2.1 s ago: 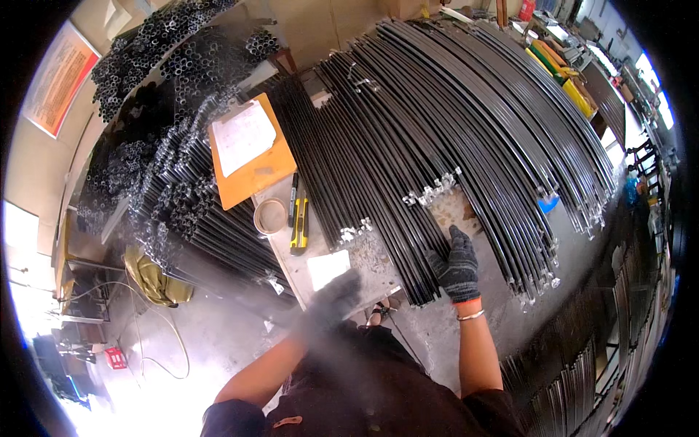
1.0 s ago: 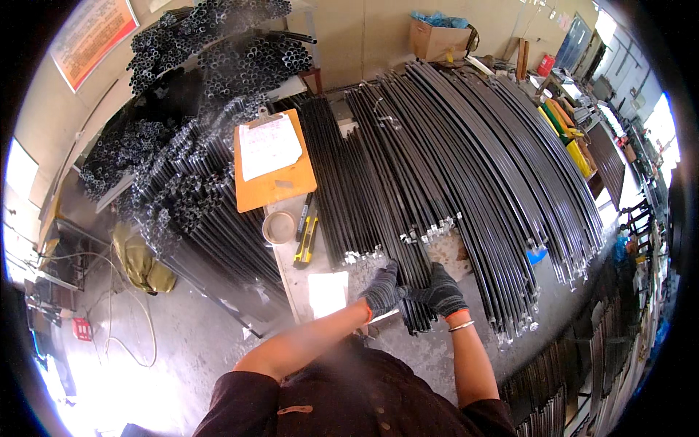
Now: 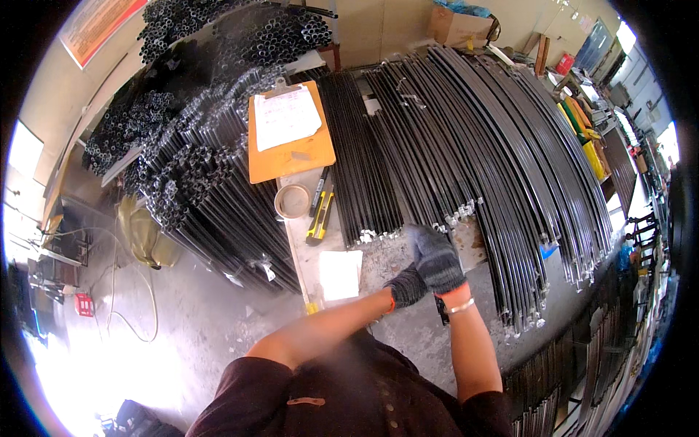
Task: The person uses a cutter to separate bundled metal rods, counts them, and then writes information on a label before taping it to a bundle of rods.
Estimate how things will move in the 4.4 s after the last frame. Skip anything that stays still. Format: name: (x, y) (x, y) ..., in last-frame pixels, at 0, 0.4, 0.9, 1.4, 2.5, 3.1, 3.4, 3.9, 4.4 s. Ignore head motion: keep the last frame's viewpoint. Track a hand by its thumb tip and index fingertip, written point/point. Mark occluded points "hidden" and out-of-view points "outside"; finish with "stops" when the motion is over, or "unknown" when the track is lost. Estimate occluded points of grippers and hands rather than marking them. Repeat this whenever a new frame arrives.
bundle of black metal rods: (413, 202) (408, 218) stops
bundle of black metal rods: (358, 162) (358, 162) (358, 162) (358, 162) (355, 153) (364, 156) (361, 174) (368, 218) (364, 225)
white label pad: (340, 274) (340, 274) (346, 276) (332, 281) (312, 255) stops
left hand: (442, 273)/(448, 259) (385, 280)/(380, 257) (344, 282)/(340, 248) (327, 286)/(329, 257) (368, 209)/(366, 205) (375, 207)/(382, 208) (375, 226)/(384, 225) (376, 296)/(386, 290) (375, 330)/(381, 322)
right hand: (411, 247)/(411, 230) (395, 223)/(405, 213) (391, 207)/(405, 206) (391, 210)/(406, 206) (379, 206)/(399, 194) (376, 218)/(382, 205) (369, 245)/(377, 218) (367, 308)/(394, 268) (366, 330)/(404, 288)

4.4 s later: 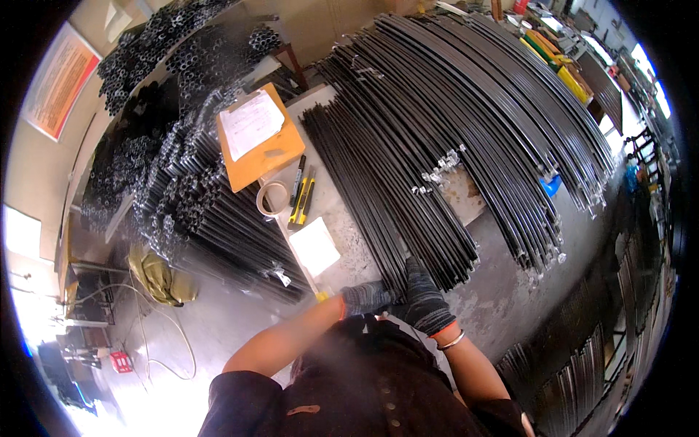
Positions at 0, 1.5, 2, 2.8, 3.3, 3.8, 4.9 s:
yellow and black utility cutter: (303, 201) (313, 189) (300, 196) (421, 197) (408, 190) (413, 200) (302, 216)
bundle of black metal rods: (358, 202) (357, 190) (348, 182) (357, 199) stops
left hand: (398, 306)/(403, 297) (396, 282)/(414, 273) (398, 276)/(417, 266) (399, 270)/(415, 265) (403, 271)/(418, 265) (396, 283)/(428, 261) (379, 288)/(403, 274)
right hand: (387, 307)/(414, 256) (301, 219)/(306, 217) (318, 208)/(314, 204) (441, 182)/(451, 171) (434, 182)/(450, 162) (414, 209)/(416, 197) (297, 218)/(298, 216)

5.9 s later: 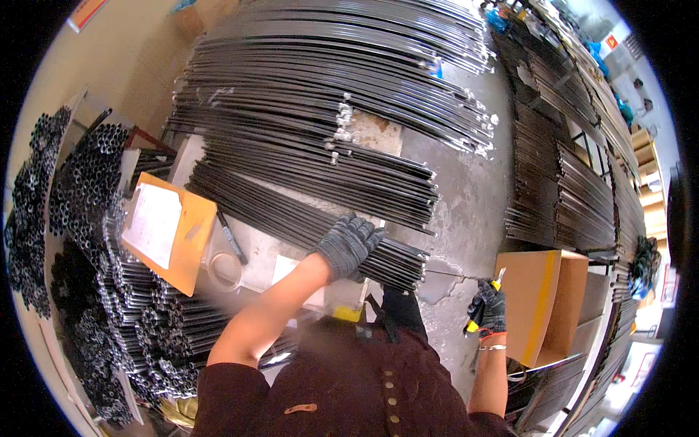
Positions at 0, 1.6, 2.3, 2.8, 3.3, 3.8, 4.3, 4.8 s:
yellow and black utility cutter: (484, 304) (477, 335) (422, 309) (429, 303) (401, 297) (393, 295) (400, 298) (417, 296)
left hand: (358, 270)/(380, 230) (381, 286)/(389, 274) (377, 298)/(391, 294) (373, 303)/(383, 294) (363, 298)/(380, 290) (364, 300)/(373, 290) (362, 296)/(374, 286) (368, 295)/(379, 285)
right hand: (482, 283)/(480, 287) (478, 337)/(476, 321) (407, 312)/(412, 310) (412, 312)/(423, 303) (386, 305)/(388, 295) (379, 306)/(386, 293) (381, 299)/(389, 290) (400, 295)/(403, 293)

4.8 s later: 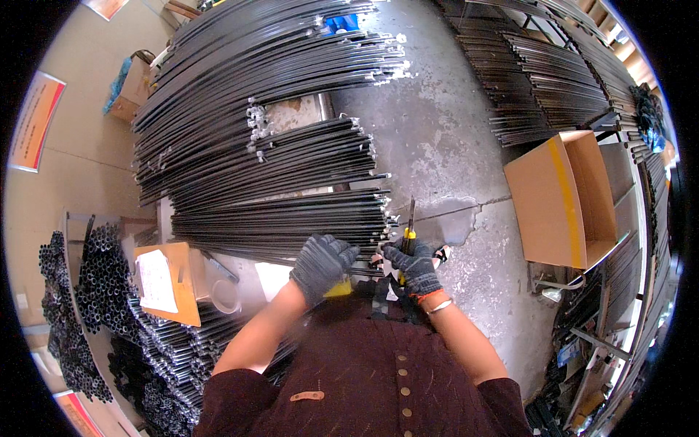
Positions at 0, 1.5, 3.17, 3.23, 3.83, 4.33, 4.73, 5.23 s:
yellow and black utility cutter: (407, 245) (417, 252) (396, 256) (394, 256) (397, 284) (423, 263) (421, 248) (434, 227)
single black metal rod: hidden hidden hidden hidden (273, 267) (279, 255) (261, 257) (274, 232)
left hand: (349, 265)/(357, 251) (348, 277)/(351, 259) (347, 265)/(352, 253) (347, 267)/(353, 253) (355, 274)/(362, 263) (374, 255)/(376, 239) (375, 247)/(376, 241) (358, 250)/(362, 239)
right hand: (388, 251)/(391, 248) (406, 258)/(411, 250) (382, 262)/(387, 255) (383, 264)/(387, 257) (396, 286)/(396, 272) (415, 276)/(427, 265) (421, 264)/(426, 252) (422, 231)/(423, 231)

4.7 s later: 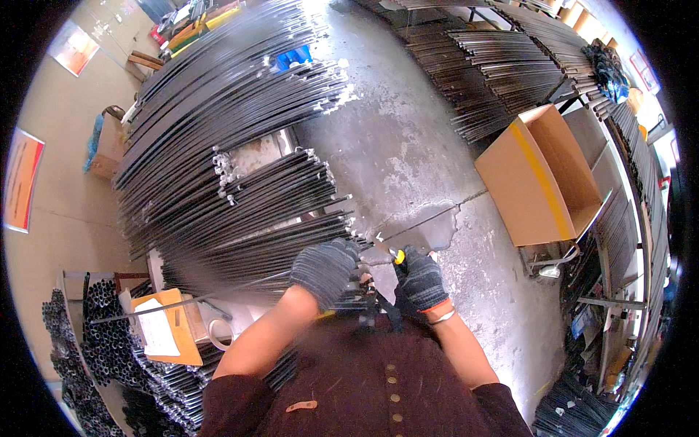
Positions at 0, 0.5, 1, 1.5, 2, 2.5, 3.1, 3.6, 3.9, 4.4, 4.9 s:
yellow and black utility cutter: (400, 258) (405, 235) (385, 269) (391, 266) (400, 262) (432, 234) (378, 281) (383, 272) (388, 275) (391, 254) (411, 258)
single black metal rod: (246, 288) (255, 264) hidden hidden hidden hidden hidden hidden hidden hidden hidden
single black metal rod: hidden hidden hidden hidden (260, 275) (259, 243) hidden hidden hidden hidden hidden
left hand: (350, 264)/(350, 258) (334, 269)/(336, 259) (327, 284)/(328, 268) (324, 277)/(329, 260) (359, 273)/(350, 260) (347, 261)/(346, 243) (328, 280)/(330, 270) (330, 279)/(333, 270) (338, 282)/(340, 275) (330, 275)/(334, 261) (353, 258)/(357, 239)
right hand: (403, 273)/(406, 261) (394, 241)/(396, 241) (374, 280)/(375, 274) (382, 277)/(385, 265) (397, 268)/(402, 255) (411, 242)/(415, 235) (363, 288)/(358, 278) (366, 278)/(365, 262) (376, 277)/(377, 267) (372, 266)/(376, 255) (404, 261)/(410, 252)

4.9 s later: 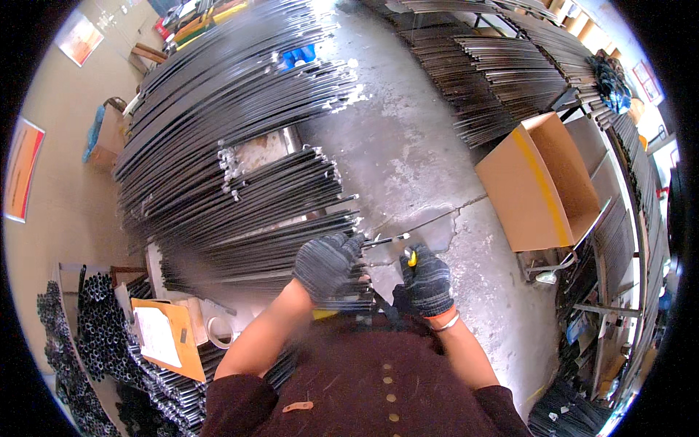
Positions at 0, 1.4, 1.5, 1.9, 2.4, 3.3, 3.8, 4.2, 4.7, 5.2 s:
yellow and black utility cutter: (412, 259) (385, 258) (390, 253) (387, 258) (386, 266) (414, 250) (385, 258) (389, 268) (404, 254) (381, 260)
left hand: (355, 259)/(359, 239) (325, 267)/(327, 258) (325, 267)/(327, 259) (327, 268)/(329, 260) (343, 256)/(352, 238) (339, 277)/(341, 264) (328, 270)/(332, 256) (349, 262)/(355, 242) (344, 267)/(349, 253) (340, 276)/(340, 261)
right hand: (406, 261)/(412, 252) (368, 262)/(368, 256) (372, 263)/(371, 256) (370, 266)/(367, 257) (377, 268)/(386, 255) (396, 254)/(399, 251) (365, 263)/(370, 252) (381, 274)/(385, 261) (393, 252)/(396, 245) (366, 264)/(367, 256)

